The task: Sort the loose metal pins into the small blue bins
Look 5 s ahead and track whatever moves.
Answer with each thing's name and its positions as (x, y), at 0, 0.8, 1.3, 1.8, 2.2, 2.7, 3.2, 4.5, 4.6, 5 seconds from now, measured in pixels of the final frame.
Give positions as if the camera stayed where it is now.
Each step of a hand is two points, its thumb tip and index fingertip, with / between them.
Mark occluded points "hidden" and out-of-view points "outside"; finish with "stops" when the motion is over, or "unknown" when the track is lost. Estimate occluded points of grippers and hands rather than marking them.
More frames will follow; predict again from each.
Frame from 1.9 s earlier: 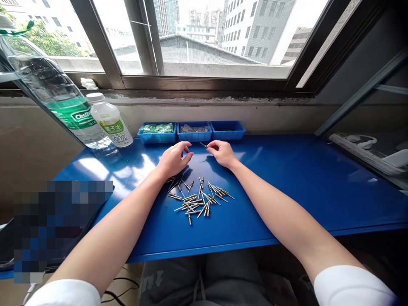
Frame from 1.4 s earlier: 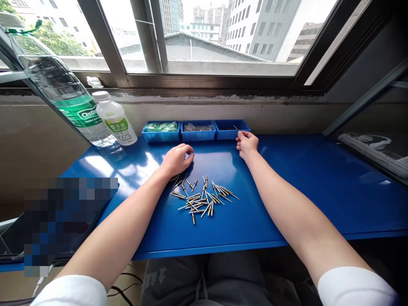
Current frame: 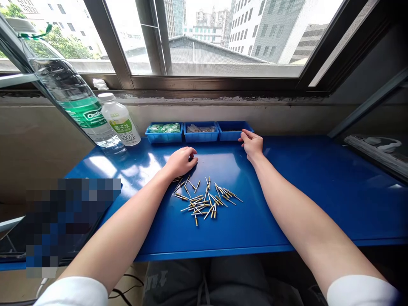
metal pin with brass end: (209, 183) (209, 183) (209, 181) (208, 179) (201, 161) (201, 158) (202, 157) (240, 130) (240, 129) hidden
left hand: (198, 159)/(197, 155) (198, 159)/(197, 157) (198, 158)/(197, 157) (198, 159)/(198, 157) (201, 155)/(200, 163) (202, 157)/(200, 163) (200, 157)/(201, 159) (196, 158)/(196, 157) stops
right hand: (241, 132)/(242, 129) (204, 174)/(200, 172) (208, 187)/(202, 184) (208, 183)/(206, 182) (202, 160)/(204, 164) (202, 157)/(207, 163) (206, 164)/(204, 162) (236, 131)/(238, 135) (236, 131)/(238, 135) (237, 129)/(237, 132)

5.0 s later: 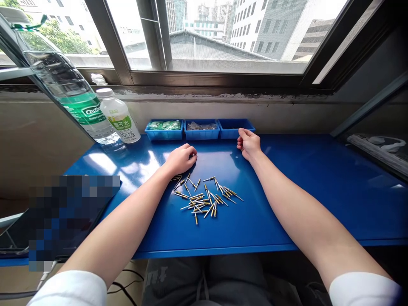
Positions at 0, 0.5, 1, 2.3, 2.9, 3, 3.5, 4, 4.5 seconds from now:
metal pin with brass end: (209, 178) (209, 178) (209, 178) (203, 158) (201, 153) (202, 154) (201, 155) (204, 154) (236, 129)
left hand: (197, 156)/(197, 155) (196, 156)/(197, 156) (196, 156)/(197, 155) (203, 160)/(202, 163) (205, 157)/(204, 157) (206, 158)/(205, 158) (201, 153)/(201, 159) (202, 151)/(197, 159) (202, 152)/(196, 161)
right hand: (238, 127)/(238, 130) (220, 146)/(219, 147) (208, 179)/(206, 176) (203, 159)/(202, 160) (201, 157)/(201, 157) (200, 158)/(201, 159) (201, 158)/(207, 162) (204, 157)/(202, 159) (234, 133)/(234, 134)

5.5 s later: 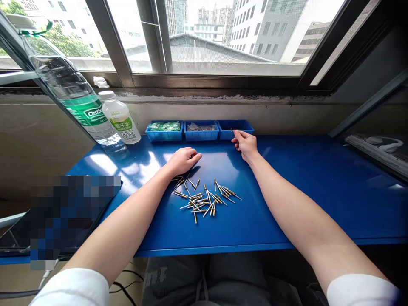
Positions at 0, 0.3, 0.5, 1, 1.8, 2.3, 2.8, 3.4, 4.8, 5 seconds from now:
metal pin with brass end: (197, 184) (197, 184) (197, 184) (197, 184) (198, 183) (200, 161) (201, 156) (200, 156) (218, 137) (238, 130)
left hand: (202, 154)/(198, 160) (202, 155)/(198, 161) (202, 155)/(198, 160) (199, 154)/(197, 161) (200, 155)/(198, 160) (202, 155)/(196, 164) (202, 157)/(199, 162) (203, 160)/(203, 161) (201, 154)/(199, 152) (200, 155)/(200, 155)
right hand: (234, 130)/(232, 132) (231, 134)/(229, 133) (218, 146)/(217, 145) (198, 176)/(194, 171) (201, 182)/(197, 181) (200, 164)/(199, 165) (201, 155)/(205, 159) (199, 159)/(201, 155) (223, 140)/(223, 142) (240, 133)/(238, 136)

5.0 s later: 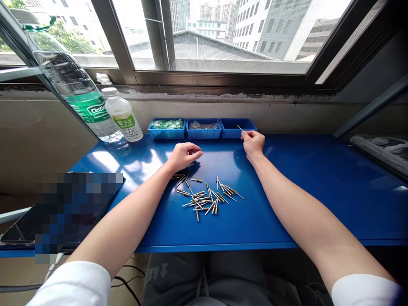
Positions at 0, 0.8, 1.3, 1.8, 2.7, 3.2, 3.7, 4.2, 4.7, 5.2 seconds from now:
metal pin with brass end: (196, 180) (196, 180) (196, 180) (196, 180) (202, 160) (203, 154) (204, 151) (212, 143) (245, 127) (246, 129)
right hand: (243, 132)/(241, 135) (246, 130)/(244, 131) (241, 131)/(239, 133) (207, 165)/(207, 167) (202, 160)/(202, 161) (205, 155)/(202, 156) (207, 151)/(206, 151) (217, 144)/(214, 145) (245, 131)/(245, 133) (246, 131)/(246, 133)

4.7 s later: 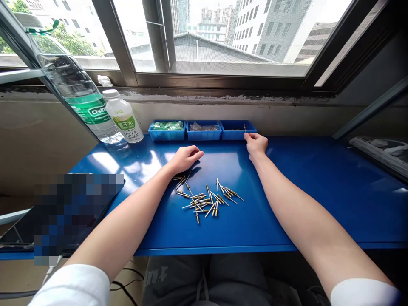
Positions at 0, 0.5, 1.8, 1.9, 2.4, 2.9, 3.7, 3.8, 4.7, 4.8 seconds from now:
metal pin with brass end: (188, 178) (188, 178) (189, 178) (192, 176) (203, 155) (203, 154) (204, 153) (205, 154) (248, 129) (248, 129)
left hand: (204, 152)/(201, 157) (204, 153)/(201, 157) (198, 146)/(198, 149) (199, 147)/(197, 150) (197, 147)/(198, 150) (204, 157)/(205, 155) (203, 154)/(201, 157) stops
right hand: (245, 133)/(245, 134) (246, 132)/(246, 134) (194, 176)/(190, 179) (198, 174)/(194, 176) (207, 156)/(203, 157) (203, 157)/(203, 157) (209, 155)/(207, 157) (209, 157)/(206, 158) (244, 133)/(247, 135) (244, 133)/(247, 135)

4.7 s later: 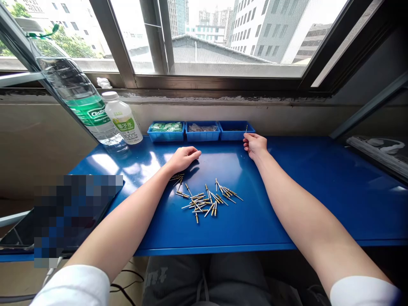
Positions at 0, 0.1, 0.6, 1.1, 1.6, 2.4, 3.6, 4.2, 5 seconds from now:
metal pin with brass end: (216, 184) (216, 184) (216, 184) (216, 184) (216, 183) (208, 162) (201, 157) (203, 155) (243, 131)
right hand: (243, 133)/(245, 135) (243, 133)/(245, 136) (243, 133)/(244, 135) (220, 152)/(217, 153) (216, 181)/(212, 181) (209, 161)/(208, 161) (203, 161)/(203, 162) (205, 158)/(203, 160) (239, 135)/(242, 136)

